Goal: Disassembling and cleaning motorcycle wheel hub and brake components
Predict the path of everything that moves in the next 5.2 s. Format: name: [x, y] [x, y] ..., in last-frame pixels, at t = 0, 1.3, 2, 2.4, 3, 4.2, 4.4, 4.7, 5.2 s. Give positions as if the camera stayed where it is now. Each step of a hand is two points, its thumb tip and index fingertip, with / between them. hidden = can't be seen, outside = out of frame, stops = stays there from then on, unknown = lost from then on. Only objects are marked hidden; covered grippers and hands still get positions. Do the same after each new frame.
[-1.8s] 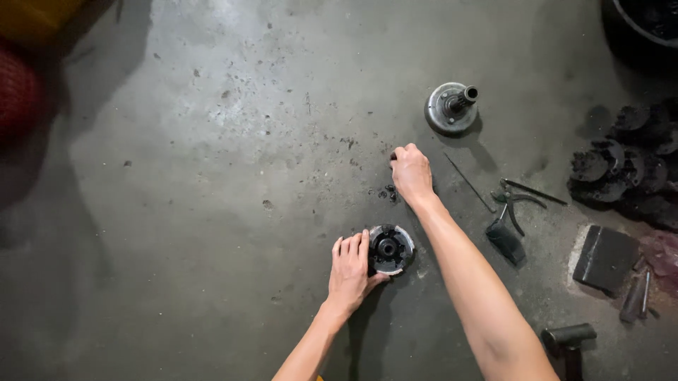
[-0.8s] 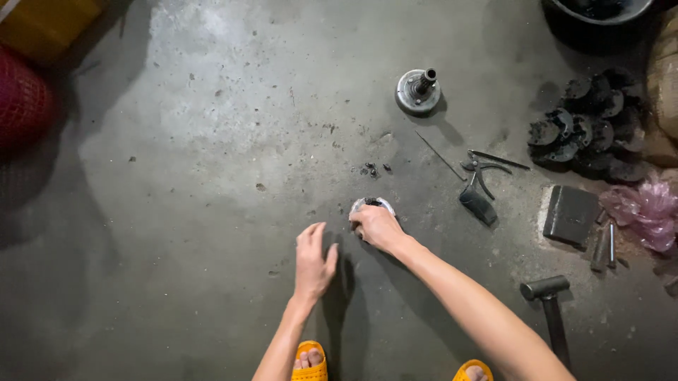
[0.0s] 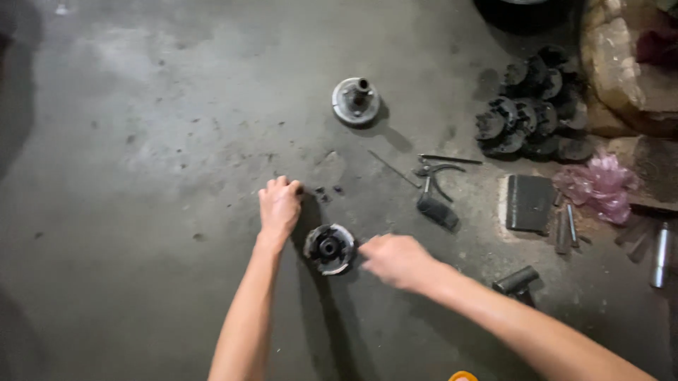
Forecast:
metal pliers: [434, 175] [345, 235] [341, 240] [351, 228] [357, 228] [369, 222] [367, 232] [359, 233] [348, 239]
left hand: [299, 196]/[300, 193] [326, 228]/[323, 223] [329, 237]/[327, 238] [328, 232]/[329, 230] [334, 233]/[335, 233] [321, 212]/[319, 214] [323, 213]/[322, 217] [325, 219]/[323, 221] [325, 230]/[330, 219]
right hand: [365, 265]/[369, 253] [344, 242]/[351, 262] [345, 244]/[354, 270] [342, 240]/[346, 251] [351, 229]/[349, 240] [374, 225]/[368, 238] [371, 232]/[365, 230] [363, 226]/[358, 228] [351, 227]/[348, 237]

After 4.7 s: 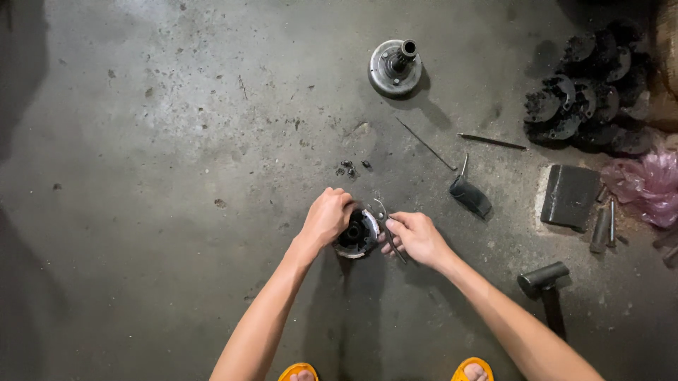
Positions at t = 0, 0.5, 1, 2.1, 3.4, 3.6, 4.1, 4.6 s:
metal pliers: [387, 225] [374, 230] [374, 225] [376, 222] [425, 217] [413, 224] [370, 203] [360, 211]
left hand: [352, 208]/[349, 210] [350, 220]/[356, 208] [350, 220]/[356, 209] [352, 219]/[358, 210] [329, 177]/[324, 172] [328, 174]/[323, 167] [343, 188]/[342, 182] [352, 206]/[352, 206]
right hand: [392, 220]/[385, 219] [378, 219]/[373, 228] [375, 215]/[374, 224] [376, 215]/[377, 226] [420, 228]/[415, 227] [407, 242]/[398, 243] [374, 211]/[375, 232] [364, 221]/[373, 245]

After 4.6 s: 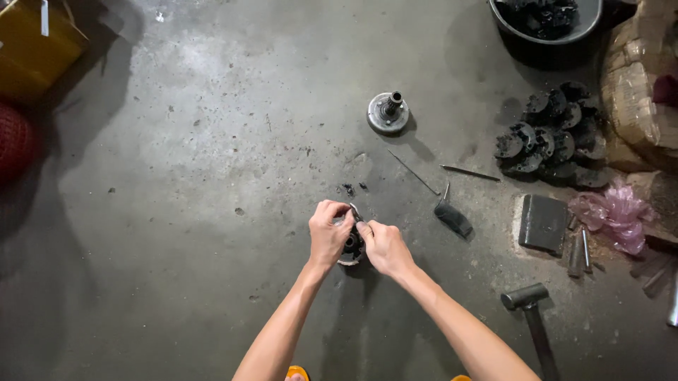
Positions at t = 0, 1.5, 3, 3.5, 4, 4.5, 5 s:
metal pliers: [358, 217] [365, 234] [376, 239] [366, 239] stops
left hand: [351, 212]/[351, 211] [340, 248]/[341, 250] [351, 219]/[350, 219] [348, 229]/[352, 217] stops
right hand: [360, 224]/[367, 248] [363, 241]/[361, 254] [380, 237]/[373, 244] [371, 226]/[368, 238] stops

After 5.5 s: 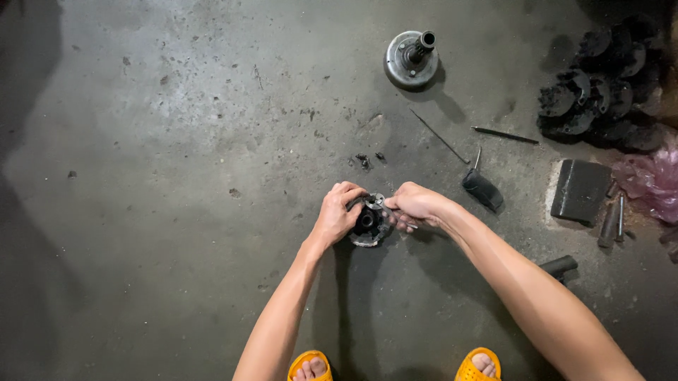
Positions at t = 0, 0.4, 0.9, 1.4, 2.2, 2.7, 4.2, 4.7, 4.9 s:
metal pliers: [387, 210] [387, 198] [382, 194] [454, 201] [399, 207] [399, 213] [408, 201] [406, 177] [421, 178]
left hand: [362, 204]/[368, 197] [367, 226]/[358, 193] [364, 239]/[345, 192] [337, 161]/[340, 155] [376, 195]/[373, 179] [391, 207]/[392, 206] [376, 199]/[377, 199] [348, 220]/[349, 217] [361, 190]/[358, 191]
right hand: [388, 201]/[390, 217] [385, 195]/[386, 210] [386, 202]/[388, 222] [441, 210]/[433, 212] [402, 218]/[403, 238] [402, 225]/[413, 245] [401, 212]/[395, 219] [406, 189]/[401, 187] [415, 186]/[409, 194]

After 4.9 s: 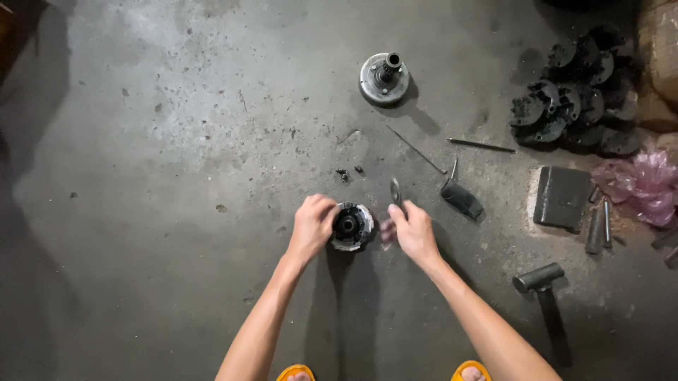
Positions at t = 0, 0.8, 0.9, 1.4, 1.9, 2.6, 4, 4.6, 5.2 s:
metal pliers: [397, 199] [375, 222] [372, 222] [369, 223] [372, 221] [370, 216] [368, 228] [367, 244] [369, 247]
left hand: [339, 211]/[336, 212] [349, 206]/[351, 203] [348, 210]/[351, 202] [346, 214]/[352, 202] [346, 214]/[352, 203] [347, 222]/[346, 202] [310, 196]/[312, 183] [356, 248]/[357, 233] [362, 254]/[364, 239]
right hand: [391, 207]/[387, 215] [380, 210]/[376, 213] [375, 209]/[372, 214] [370, 210]/[367, 220] [371, 210]/[373, 219] [367, 206]/[370, 220] [371, 222]/[370, 237] [370, 256]/[389, 269] [372, 260]/[387, 277]

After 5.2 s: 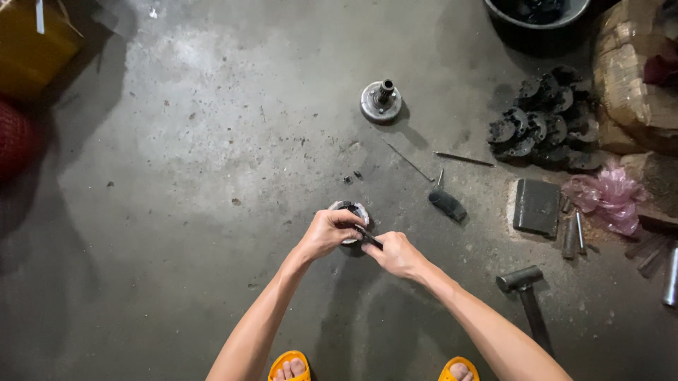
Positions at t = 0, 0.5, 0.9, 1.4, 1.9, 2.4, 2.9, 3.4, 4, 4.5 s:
metal pliers: [367, 235] [377, 241] [360, 238] [382, 231] [365, 228] [374, 199] [388, 207] [366, 224] stops
small black spring: [347, 180] [347, 180] [347, 180] [347, 180] [347, 180] [347, 180] [347, 171] [355, 212] hidden hidden
left hand: [360, 241]/[362, 227] [346, 230]/[343, 222] [328, 232]/[329, 230] [349, 225]/[350, 224] [352, 229]/[350, 226] [350, 221]/[352, 218] [346, 179]/[345, 175] [351, 216]/[353, 206] [359, 226]/[362, 217] [360, 222]/[361, 211]
right hand: [369, 247]/[381, 261] [375, 253]/[377, 268] [362, 231]/[356, 236] [379, 240]/[373, 246] [366, 235]/[363, 248] [374, 212]/[371, 223] [384, 215]/[377, 218] [364, 230]/[377, 241] [365, 236]/[376, 249] [362, 240]/[370, 255]

